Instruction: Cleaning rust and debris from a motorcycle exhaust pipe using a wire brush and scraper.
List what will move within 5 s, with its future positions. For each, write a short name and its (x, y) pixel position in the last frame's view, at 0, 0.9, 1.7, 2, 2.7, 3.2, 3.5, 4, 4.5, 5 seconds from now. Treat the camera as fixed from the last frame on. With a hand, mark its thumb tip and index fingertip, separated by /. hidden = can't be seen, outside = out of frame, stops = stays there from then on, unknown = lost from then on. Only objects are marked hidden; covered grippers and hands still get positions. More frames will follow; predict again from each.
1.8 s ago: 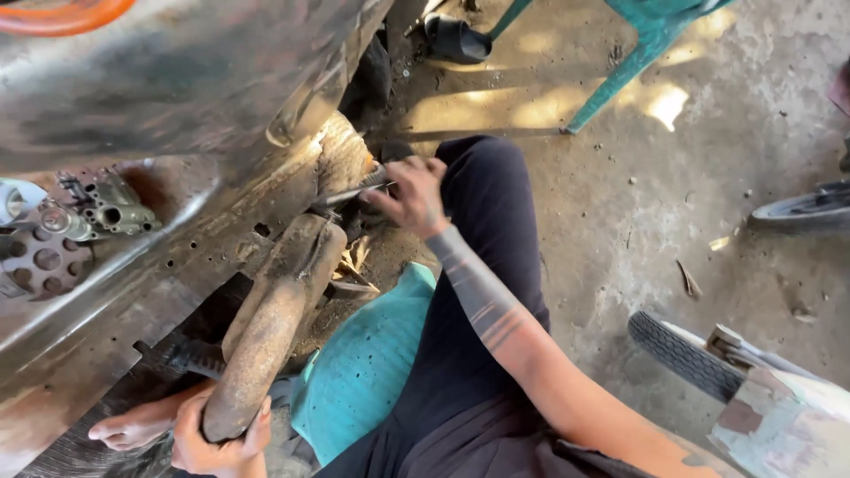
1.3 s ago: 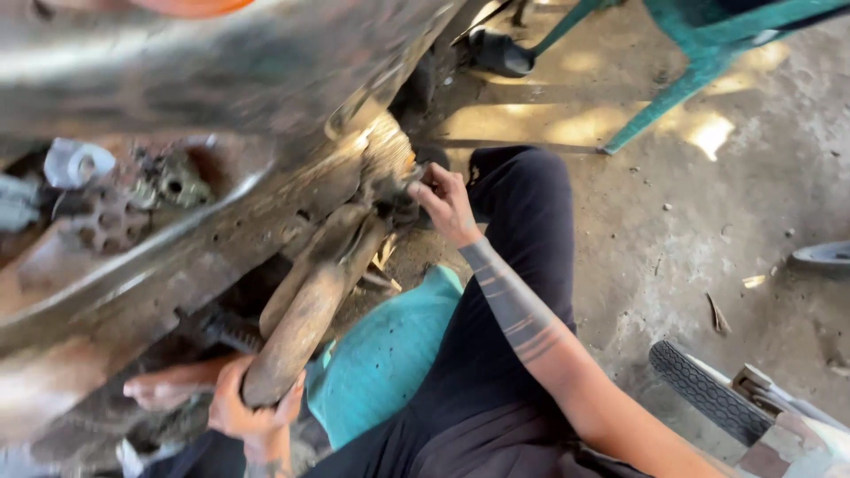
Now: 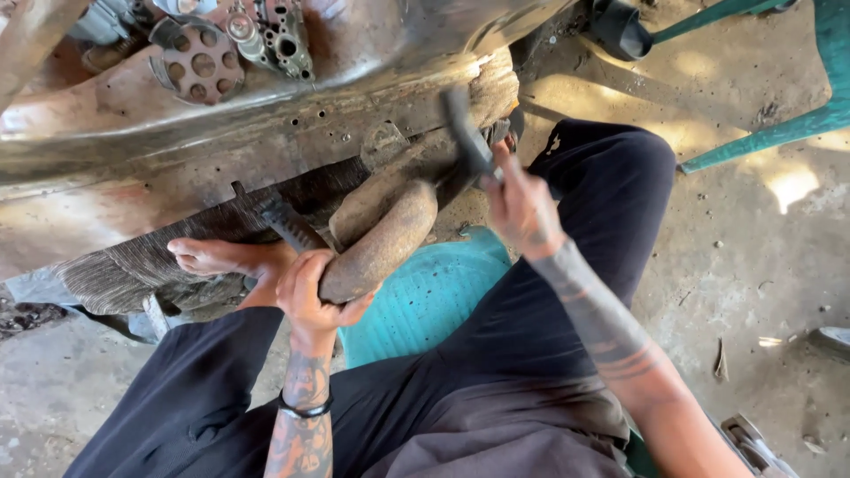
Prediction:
wire brush with red grip: (469, 137) (459, 139) (478, 114) (452, 146) (460, 132) (480, 128) (444, 155) (465, 172) (479, 150) (460, 181)
right hand: (484, 187)/(482, 172) (471, 190)/(479, 186) (501, 169)/(507, 156) (469, 198)/(458, 182) (474, 185)/(483, 177) (496, 178)/(502, 173) (460, 212)/(462, 204) (486, 211)/(498, 208) (493, 199)/(503, 196) (450, 225)/(455, 226)

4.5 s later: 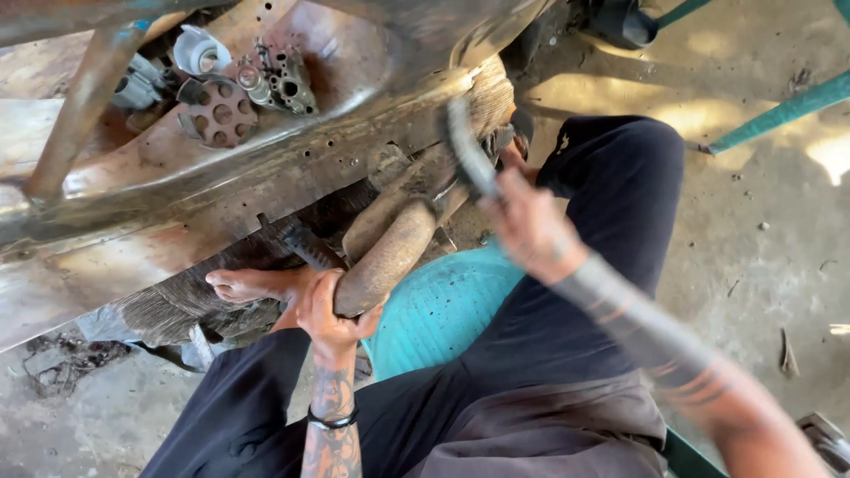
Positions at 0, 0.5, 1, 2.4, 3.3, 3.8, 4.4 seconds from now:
rusty curved exhaust pipe: (396, 231) (402, 221) (398, 212) (395, 200) (391, 202) (389, 184) (402, 187)
wire brush with red grip: (469, 150) (454, 181) (451, 197) (420, 239) (457, 177) (445, 161) (435, 144)
left hand: (386, 300)/(341, 266) (383, 295)/(334, 261) (381, 280)/(331, 249) (368, 275)/(324, 243) (371, 279)/(324, 251) (366, 242)/(322, 216) (400, 219)/(364, 180)
right hand: (488, 196)/(497, 191) (449, 225)/(455, 226) (447, 237)/(451, 242) (457, 215)/(451, 219) (486, 117)/(511, 101) (457, 214)/(454, 222) (452, 206)/(457, 213)

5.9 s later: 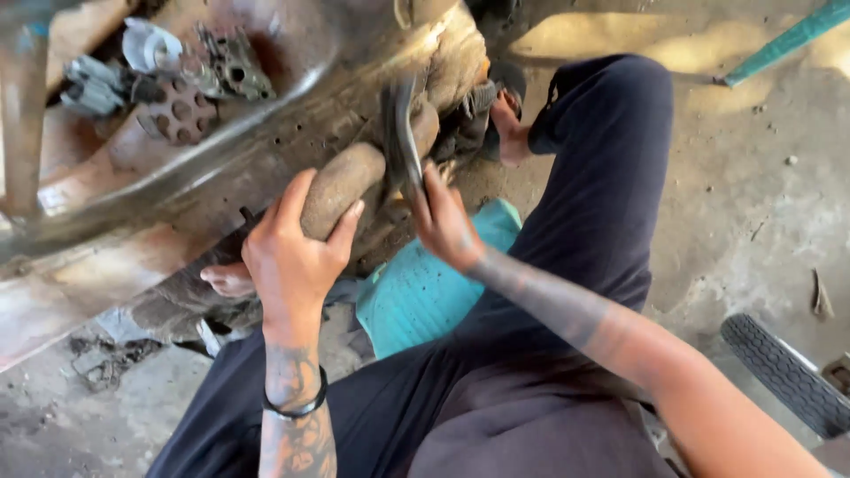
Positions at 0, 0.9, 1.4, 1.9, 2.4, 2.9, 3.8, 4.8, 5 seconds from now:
wire brush with red grip: (404, 135) (370, 117) (404, 71) (398, 71) (391, 78) (371, 102) (394, 89) (469, 66) (402, 91)
left hand: (359, 198)/(312, 163) (358, 194)/(311, 161) (364, 203)/(317, 169) (366, 208)/(317, 174) stops
right hand: (415, 189)/(419, 193) (416, 161)/(428, 155) (423, 131)/(434, 127) (406, 138)/(420, 135) (403, 141)/(414, 133) (397, 159)/(409, 152) (411, 136)/(423, 118) (483, 107)/(498, 117) (422, 150)/(434, 148)

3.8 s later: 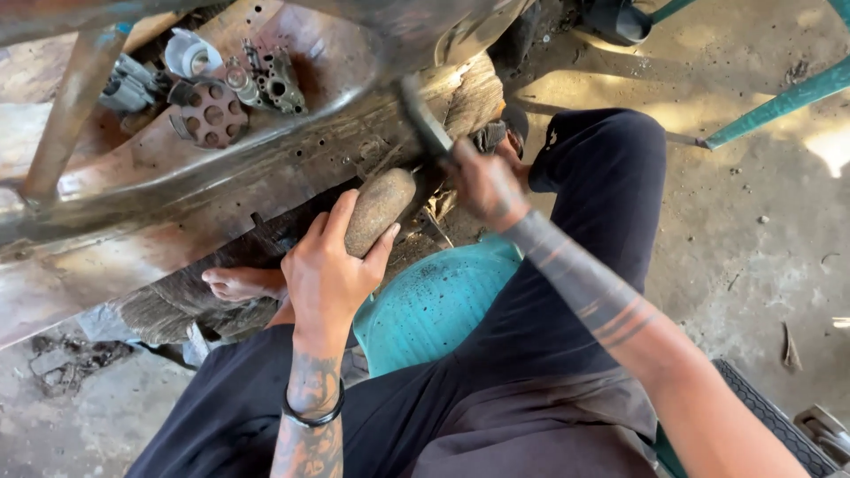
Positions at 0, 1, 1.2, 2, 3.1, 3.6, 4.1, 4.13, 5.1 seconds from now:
rusty curved exhaust pipe: (390, 198) (398, 193) (397, 185) (399, 194) (399, 187) (397, 180) (387, 178) (387, 179) (375, 176)
wire brush with red grip: (425, 123) (494, 110) (431, 126) (408, 131) (453, 215) (494, 158) (423, 225) (423, 223) (440, 183)
left hand: (394, 228)/(355, 194) (392, 230)/(357, 197) (393, 227)/(357, 195) (394, 227)/(356, 195) (392, 213)/(355, 179) (386, 204)/(349, 170) (370, 189)/(345, 161) (370, 190)/(346, 163) (363, 187)/(341, 165)
right hand: (436, 167)/(448, 152) (504, 147)/(517, 157) (444, 181)/(455, 179) (425, 186)/(435, 185) (456, 248)/(460, 252) (474, 207)/(464, 215) (464, 218)/(468, 212) (463, 213)/(466, 206) (476, 169)/(485, 166)

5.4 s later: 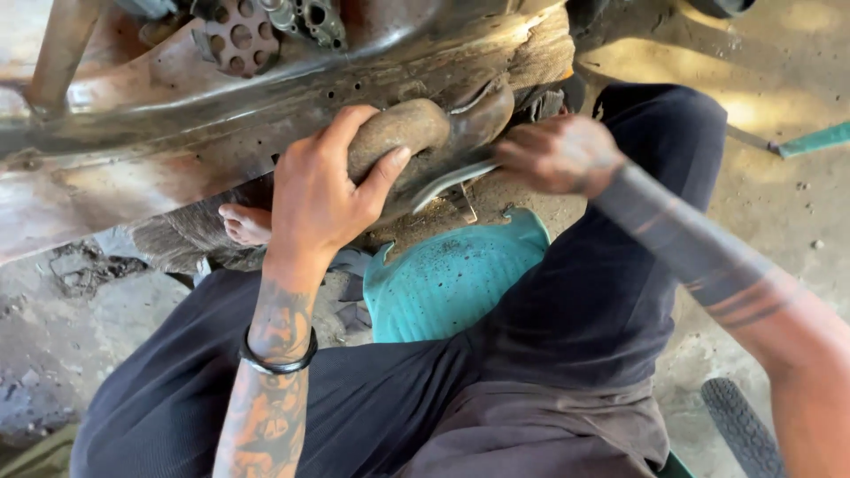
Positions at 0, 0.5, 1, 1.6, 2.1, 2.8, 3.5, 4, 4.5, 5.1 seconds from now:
rusty curved exhaust pipe: (420, 138) (411, 143) (411, 137) (411, 145) (416, 129) (419, 145) (427, 149) (425, 161) (401, 159) (377, 155)
wire brush with red grip: (452, 179) (512, 132) (421, 200) (499, 143) (479, 137) (576, 70) (470, 153) (480, 182) (486, 165) (483, 136)
left hand: (400, 147)/(375, 116) (398, 144)/(374, 117) (399, 149)/(377, 118) (400, 147)/(378, 116) (392, 132)/(380, 111) (388, 128)/(379, 112) (388, 124)/(377, 116) (385, 119)/(376, 115) (373, 114)/(364, 112) (364, 103)/(362, 123)
right hand: (496, 170)/(511, 149) (550, 125)/(561, 122) (495, 166)/(508, 158) (535, 140)/(542, 128) (513, 148)/(533, 141) (544, 144)/(515, 155) (464, 199)/(464, 205) (485, 216)/(486, 214) (508, 202)/(510, 197) (518, 169)/(534, 178)

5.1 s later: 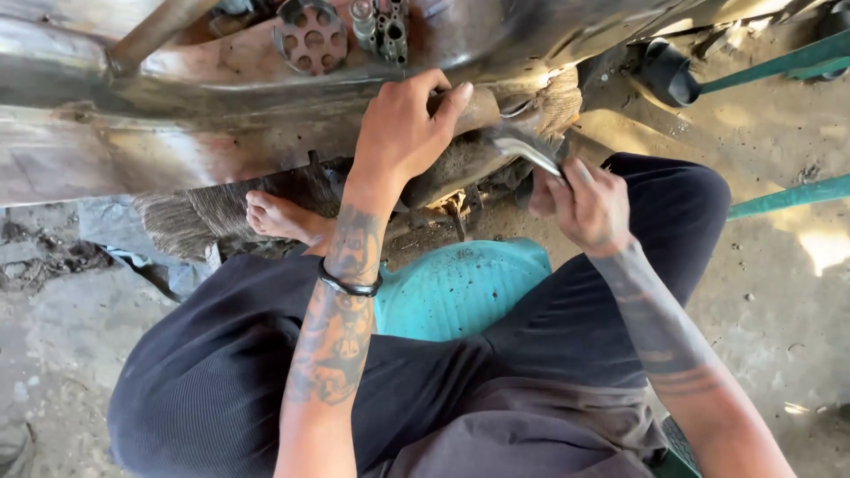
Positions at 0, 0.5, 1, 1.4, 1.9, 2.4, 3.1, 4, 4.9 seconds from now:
rusty curved exhaust pipe: (462, 138) (462, 139) (468, 132) (472, 134) (473, 130) (474, 128) (467, 137) (471, 139) (482, 129)
wire brush with red grip: (526, 149) (520, 161) (530, 176) (520, 163) (508, 171) (516, 165) (488, 183) (532, 148) (462, 187)
left hand: (469, 91)/(450, 113) (462, 84)/(450, 116) (451, 79)/(436, 122) (445, 68)/(439, 118) (442, 74)/(440, 110) (447, 79)/(441, 113) (442, 78)/(430, 117) (440, 86)/(435, 119) (442, 80)/(444, 110)
right hand: (553, 178)/(565, 188) (549, 189)/(556, 190) (540, 209)/(543, 221) (548, 189)/(554, 184) (543, 193)/(549, 192) (552, 184)/(553, 173) (530, 181)/(538, 179) (568, 159)/(581, 155) (523, 190)/(527, 184)

